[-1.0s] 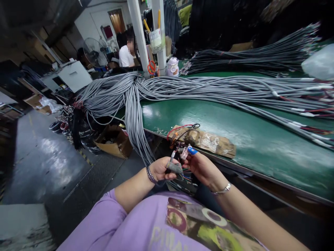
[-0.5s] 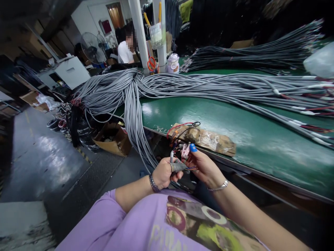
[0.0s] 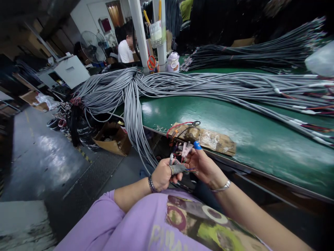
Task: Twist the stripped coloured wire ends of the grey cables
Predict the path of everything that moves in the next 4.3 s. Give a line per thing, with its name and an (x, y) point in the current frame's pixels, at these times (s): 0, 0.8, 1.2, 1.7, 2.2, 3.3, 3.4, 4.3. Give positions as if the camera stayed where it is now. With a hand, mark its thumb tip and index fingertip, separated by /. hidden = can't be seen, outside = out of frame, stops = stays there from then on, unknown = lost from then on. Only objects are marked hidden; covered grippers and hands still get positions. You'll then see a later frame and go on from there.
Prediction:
left hand: (186, 165)/(180, 170) (187, 163)/(182, 169) (185, 165)/(181, 171) (185, 162)/(182, 166) (185, 162)/(181, 167) (183, 159)/(180, 166) stops

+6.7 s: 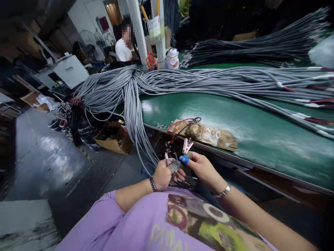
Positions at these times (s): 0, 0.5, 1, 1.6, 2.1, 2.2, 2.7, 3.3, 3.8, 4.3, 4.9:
grey cable with stripped coloured wire ends: (168, 160) (167, 160) (168, 161) (166, 159) (171, 149) (171, 149) (172, 151) (173, 151) (171, 154) stops
left hand: (182, 161)/(180, 167) (180, 160)/(180, 169) (180, 161)/(179, 171) (177, 160)/(176, 169) (185, 156)/(186, 161) (184, 156)/(185, 161) (185, 158)/(185, 165) (186, 159)/(185, 166) (185, 161)/(183, 168) (185, 158)/(185, 166) (186, 158)/(186, 165)
right hand: (180, 158)/(184, 162) (181, 158)/(181, 160) (177, 157)/(181, 164) (187, 156)/(184, 159) (192, 141)/(185, 151) (192, 140)/(184, 150) (193, 139)/(183, 148) (191, 139)/(185, 146) (193, 139)/(186, 145) (190, 143)/(188, 150) (192, 138)/(185, 146)

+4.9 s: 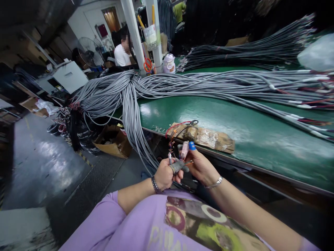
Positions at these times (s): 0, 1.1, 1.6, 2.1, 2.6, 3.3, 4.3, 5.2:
grey cable with stripped coloured wire ends: (170, 158) (169, 163) (170, 161) (169, 164) (176, 169) (171, 167) (167, 159) (169, 164)
left hand: (184, 162)/(185, 169) (182, 164)/(183, 172) (182, 159)/(184, 167) (181, 163)/(180, 170) (189, 176)/(184, 182) (184, 170)/(183, 177) (182, 161)/(186, 171) (182, 165)/(184, 174)
right hand: (190, 141)/(183, 149) (189, 143)/(183, 148) (190, 143)/(182, 149) (192, 146)/(182, 156) (178, 167)/(181, 171) (176, 164)/(180, 167) (188, 147)/(183, 156) (194, 141)/(182, 150)

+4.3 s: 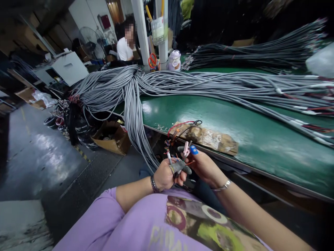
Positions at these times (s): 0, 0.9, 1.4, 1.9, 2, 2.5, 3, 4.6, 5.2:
grey cable with stripped coloured wire ends: (170, 158) (171, 164) (172, 160) (170, 162) (170, 163) (174, 166) (174, 166) (172, 159) (169, 159)
left hand: (185, 161)/(188, 171) (185, 165)/(185, 174) (187, 160)/(188, 168) (184, 162)/(185, 171) (183, 163)/(182, 172) (188, 170)/(184, 179) (188, 170)/(183, 179) (187, 162)/(187, 169) (185, 158)/(186, 165)
right hand: (191, 147)/(185, 156) (198, 142)/(185, 150) (194, 142)/(183, 150) (200, 148)/(184, 155) (192, 157)/(184, 163) (186, 162)/(185, 165) (182, 163)/(184, 168) (196, 141)/(183, 150) (195, 142)/(185, 148)

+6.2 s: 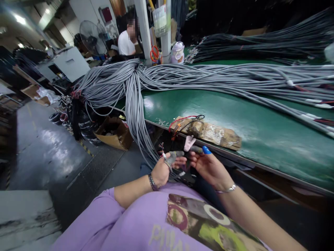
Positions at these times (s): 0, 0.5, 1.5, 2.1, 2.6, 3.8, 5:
grey cable with stripped coloured wire ends: (165, 158) (170, 164) (180, 169) (177, 167) (176, 163) (178, 166) (177, 160)
left hand: (177, 154)/(182, 156) (182, 167)/(183, 169) (194, 180)/(186, 180) (191, 174)/(186, 176) (183, 163)/(181, 167) (190, 172)/(184, 177) (182, 159)/(181, 165)
right hand: (203, 147)/(196, 150) (201, 173)/(200, 163) (182, 170)/(186, 171) (180, 165)/(184, 166) (184, 161)/(184, 162) (180, 165)/(182, 167) (184, 157)/(186, 161)

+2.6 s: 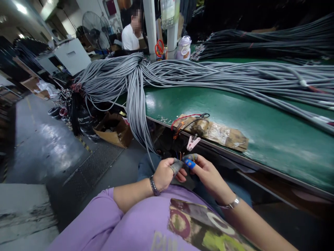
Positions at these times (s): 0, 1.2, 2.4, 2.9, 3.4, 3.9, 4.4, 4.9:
grey cable with stripped coloured wire ends: (177, 162) (179, 165) (178, 159) (180, 157) (183, 154) (182, 154) (180, 157) (178, 156)
left hand: (185, 162)/(183, 167) (192, 172)/(185, 177) (184, 158)/(182, 164) (186, 157)/(184, 164) (191, 154)/(189, 159) (190, 156)/(187, 163) (190, 158)/(185, 166) (185, 157)/(181, 166)
right hand: (186, 160)/(186, 162) (182, 164)/(183, 167) (186, 156)/(188, 160) (203, 139)/(190, 147) (198, 134)/(189, 143) (203, 135)/(188, 145) (193, 155)/(189, 157) (189, 157)/(187, 159)

